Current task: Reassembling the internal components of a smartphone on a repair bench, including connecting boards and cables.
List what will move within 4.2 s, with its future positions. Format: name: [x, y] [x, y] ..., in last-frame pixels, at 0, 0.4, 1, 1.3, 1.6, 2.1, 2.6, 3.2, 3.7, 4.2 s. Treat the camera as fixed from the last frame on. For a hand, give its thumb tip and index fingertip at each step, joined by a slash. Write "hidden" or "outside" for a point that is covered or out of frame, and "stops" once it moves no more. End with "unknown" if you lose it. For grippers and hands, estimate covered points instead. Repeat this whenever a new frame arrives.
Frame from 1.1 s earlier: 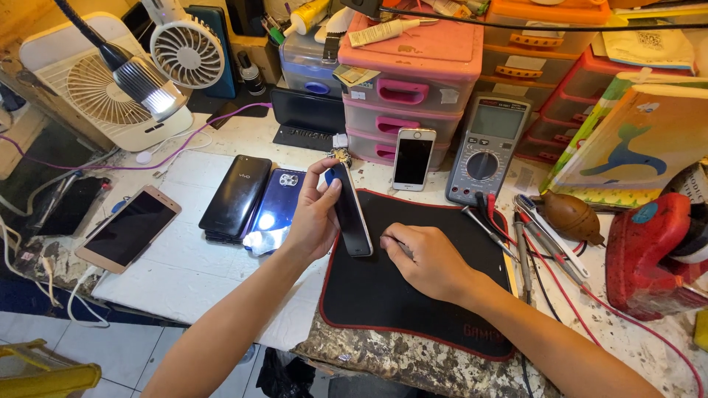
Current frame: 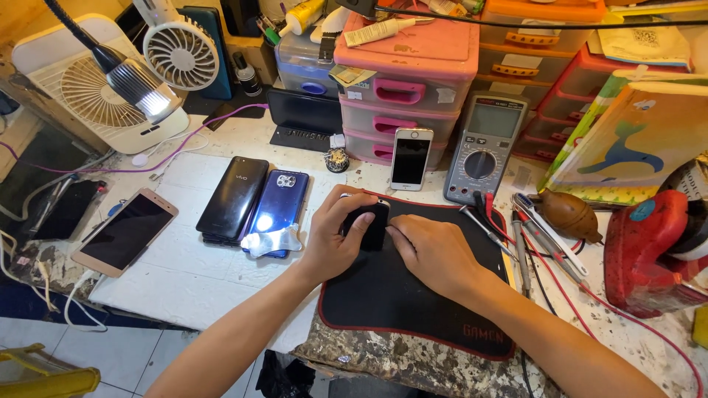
black-screen smartphone with silver frame: [367, 224] [369, 226] [369, 225] [368, 224] [369, 225] [371, 228] [358, 222] stops
left hand: [369, 210]/[376, 199] [370, 211]/[378, 200] [370, 210]/[377, 198] [370, 210]/[377, 197] [369, 209]/[376, 196] [373, 211]/[381, 200] [383, 220]/[364, 197] [343, 183]/[325, 173] [348, 187]/[330, 179] [351, 185]/[332, 177]
right hand: [389, 229]/[389, 226] [389, 234]/[387, 228] [391, 240]/[391, 243] [391, 235]/[386, 242] [390, 237]/[384, 248] [395, 227]/[391, 229] [386, 253]/[387, 253] [372, 264]/[364, 217] [371, 257]/[365, 220] [373, 255]/[366, 216]

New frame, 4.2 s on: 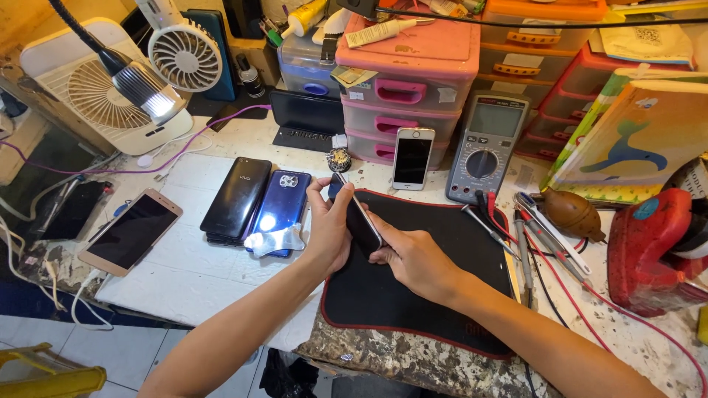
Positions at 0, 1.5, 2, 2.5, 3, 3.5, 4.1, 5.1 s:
black-screen smartphone with silver frame: [356, 217] [368, 205] [368, 206] [358, 210] [380, 228] [390, 244] [379, 245] [371, 239]
left hand: [351, 184]/[332, 176] [334, 190]/[346, 177] [335, 189]/[346, 176] [328, 191]/[344, 149] [389, 255]/[400, 198] [372, 238]/[398, 230] [379, 222]/[388, 240] [356, 195]/[376, 208]
right hand: [373, 253]/[366, 215] [392, 212]/[385, 237] [396, 209]/[384, 237] [384, 229]/[382, 231] [400, 227]/[378, 215] [399, 229]/[391, 206] [393, 232]/[384, 224] [379, 237]/[399, 262]

